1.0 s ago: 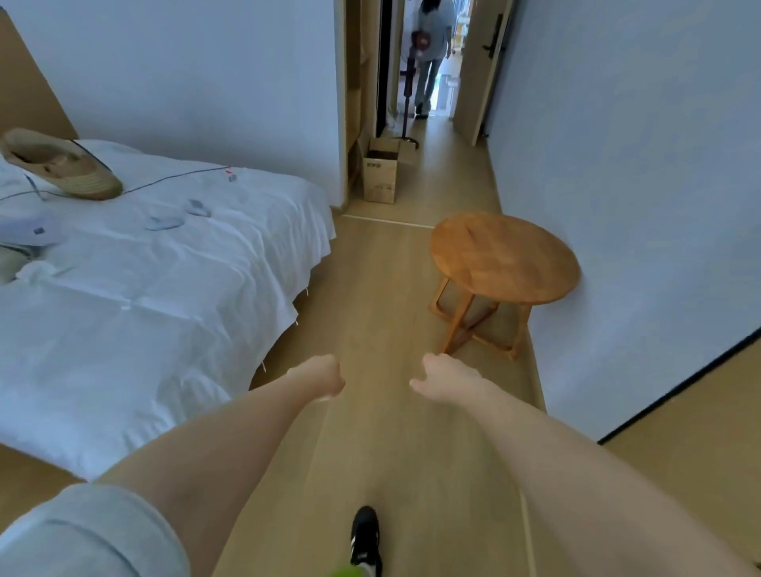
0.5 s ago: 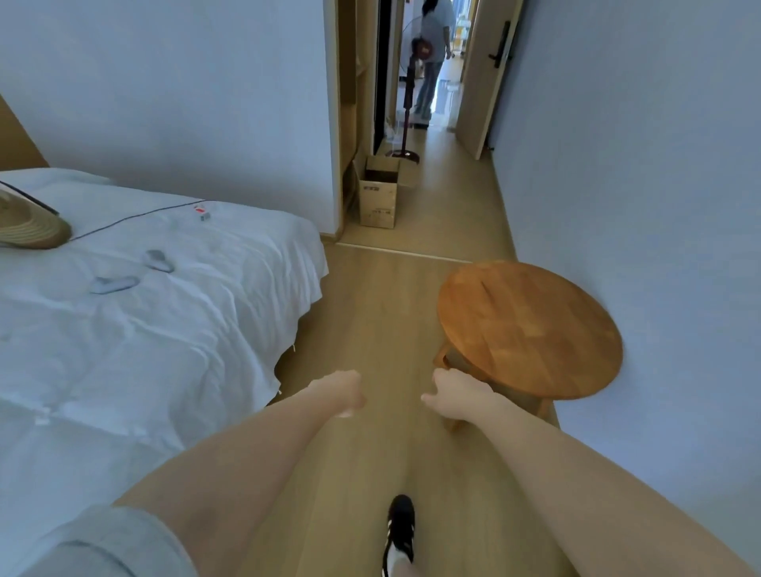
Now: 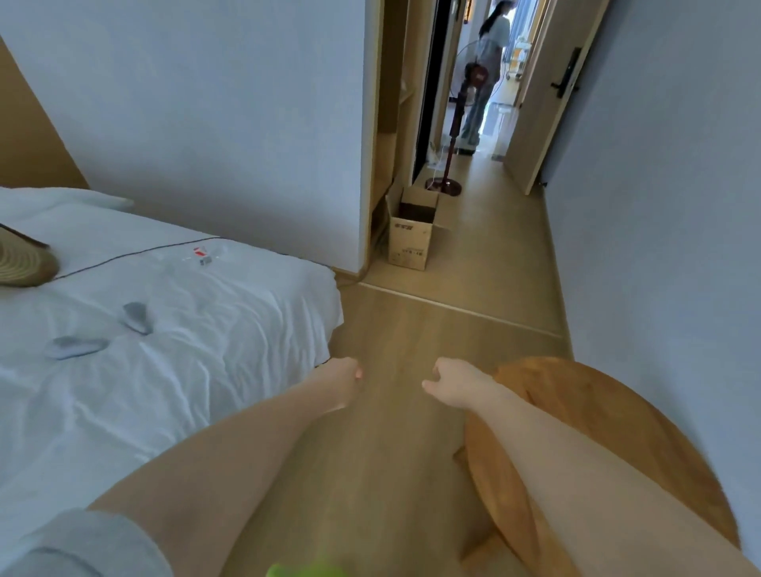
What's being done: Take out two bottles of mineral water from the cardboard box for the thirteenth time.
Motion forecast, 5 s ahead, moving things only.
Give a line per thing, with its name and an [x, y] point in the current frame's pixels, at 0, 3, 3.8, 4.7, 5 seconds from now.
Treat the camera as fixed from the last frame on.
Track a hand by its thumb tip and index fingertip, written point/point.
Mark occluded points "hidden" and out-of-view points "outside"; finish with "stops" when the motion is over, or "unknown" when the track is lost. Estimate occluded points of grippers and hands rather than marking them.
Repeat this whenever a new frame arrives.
left hand: [350, 372]/[356, 377] [427, 148]/[424, 154] [421, 193]/[424, 191] [420, 237]/[419, 242] [420, 237]/[418, 242]
right hand: [424, 379]/[438, 374] [447, 146]/[453, 139] [429, 192]/[435, 191] [414, 243]/[414, 248] [414, 246]/[415, 251]

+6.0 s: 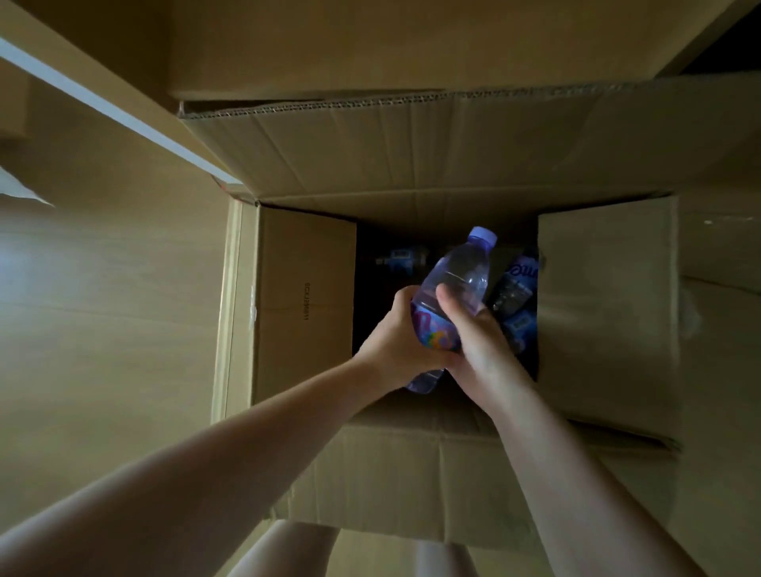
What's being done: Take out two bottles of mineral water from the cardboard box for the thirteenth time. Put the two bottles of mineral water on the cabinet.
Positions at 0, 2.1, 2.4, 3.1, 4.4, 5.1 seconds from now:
clear water bottle with purple cap: [448, 309] [420, 319] [411, 323] outside hidden hidden
clear water bottle with purple cap: [403, 259] hidden [453, 315] outside hidden hidden
left hand: [460, 360]/[428, 290] [441, 345]/[423, 324] [434, 361]/[419, 329] unknown

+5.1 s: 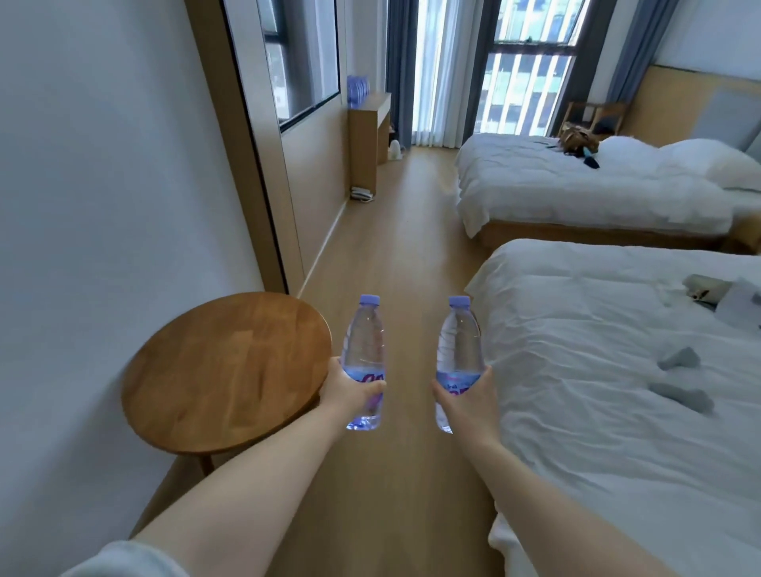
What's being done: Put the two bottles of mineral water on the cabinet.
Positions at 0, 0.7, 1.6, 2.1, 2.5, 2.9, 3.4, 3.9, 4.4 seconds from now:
clear water bottle with purple cap: [363, 363] [411, 221] [411, 154] [408, 122] [411, 101] [406, 93] [409, 90] [408, 83] [394, 80]
clear water bottle with purple cap: [458, 364] [463, 218] [439, 140] [431, 115] [431, 99] [424, 92] [423, 86] [420, 78] [405, 75]
left hand: [386, 381]/[355, 361] [424, 230]/[406, 223] [419, 157]/[407, 157] [414, 125]/[404, 124] [417, 104]/[409, 103] [411, 95]/[403, 95] [413, 92]/[407, 90] [412, 84]/[406, 84] [398, 80]/[393, 81]
right hand: [430, 381]/[466, 369] [446, 222]/[468, 219] [432, 143]/[444, 141] [424, 118]/[434, 118] [425, 102]/[432, 101] [419, 93]/[426, 93] [418, 85]/[425, 88] [418, 80]/[422, 79] [404, 79]/[407, 76]

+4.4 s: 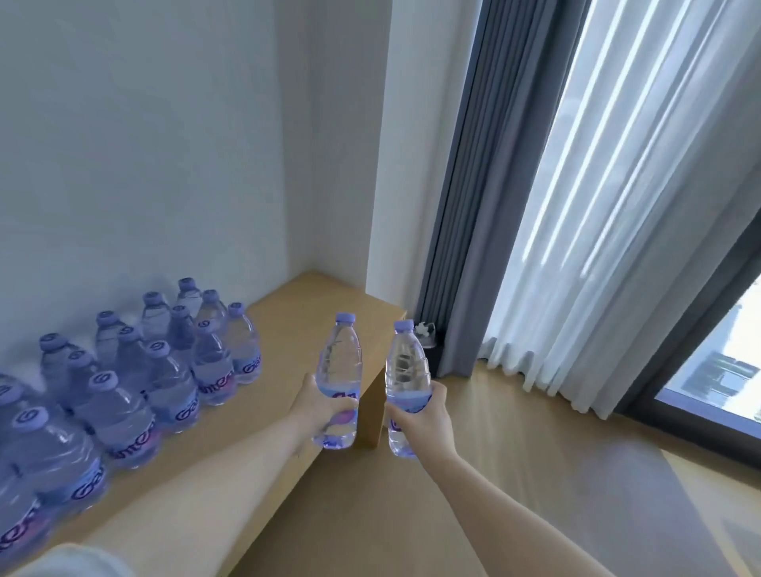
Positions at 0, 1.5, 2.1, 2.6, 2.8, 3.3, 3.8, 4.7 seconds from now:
clear water bottle with purple cap: [339, 382] [286, 302] [259, 295] [259, 296] [254, 293] [230, 292] stops
clear water bottle with purple cap: [407, 388] [310, 288] [279, 284] [279, 287] [273, 286] [254, 282] stops
left hand: [356, 401]/[336, 382] [297, 325]/[271, 321] [274, 319]/[246, 319] [276, 319]/[257, 327] [266, 313]/[249, 323] [240, 312]/[231, 325] [236, 315]/[227, 330] [281, 335]/[282, 336]
right hand: [391, 409]/[415, 396] [306, 314]/[308, 295] [280, 312]/[278, 298] [282, 313]/[277, 301] [275, 310]/[273, 300] [256, 307]/[262, 301] [252, 306]/[257, 299] [284, 314]/[281, 314]

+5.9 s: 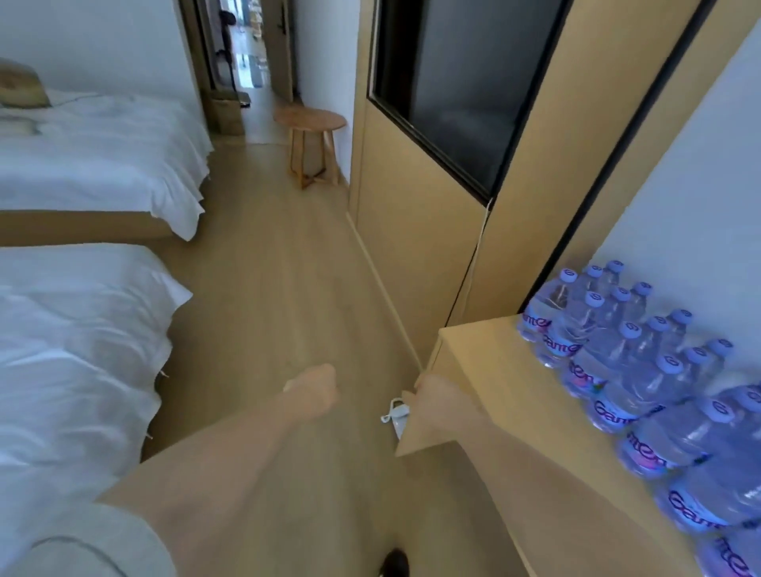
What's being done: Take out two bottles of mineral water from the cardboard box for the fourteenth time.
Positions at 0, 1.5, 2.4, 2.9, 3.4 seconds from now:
left hand: [334, 388]/[327, 391] [241, 146]/[239, 151] [226, 97]/[224, 100] unknown
right hand: [409, 394]/[419, 399] [268, 140]/[277, 144] [251, 93]/[258, 98] [252, 86]/[259, 92] [248, 68]/[253, 74]

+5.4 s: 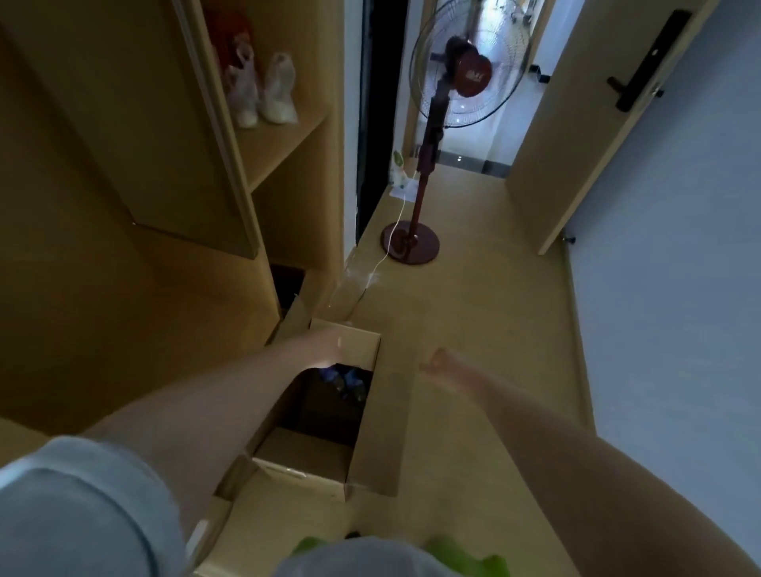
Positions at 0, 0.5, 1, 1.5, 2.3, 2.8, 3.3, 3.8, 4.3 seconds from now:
clear water bottle with colorful label: [354, 385] [354, 385] [354, 385] [354, 385] [344, 386] [338, 386] [310, 377] [312, 384] [328, 412]

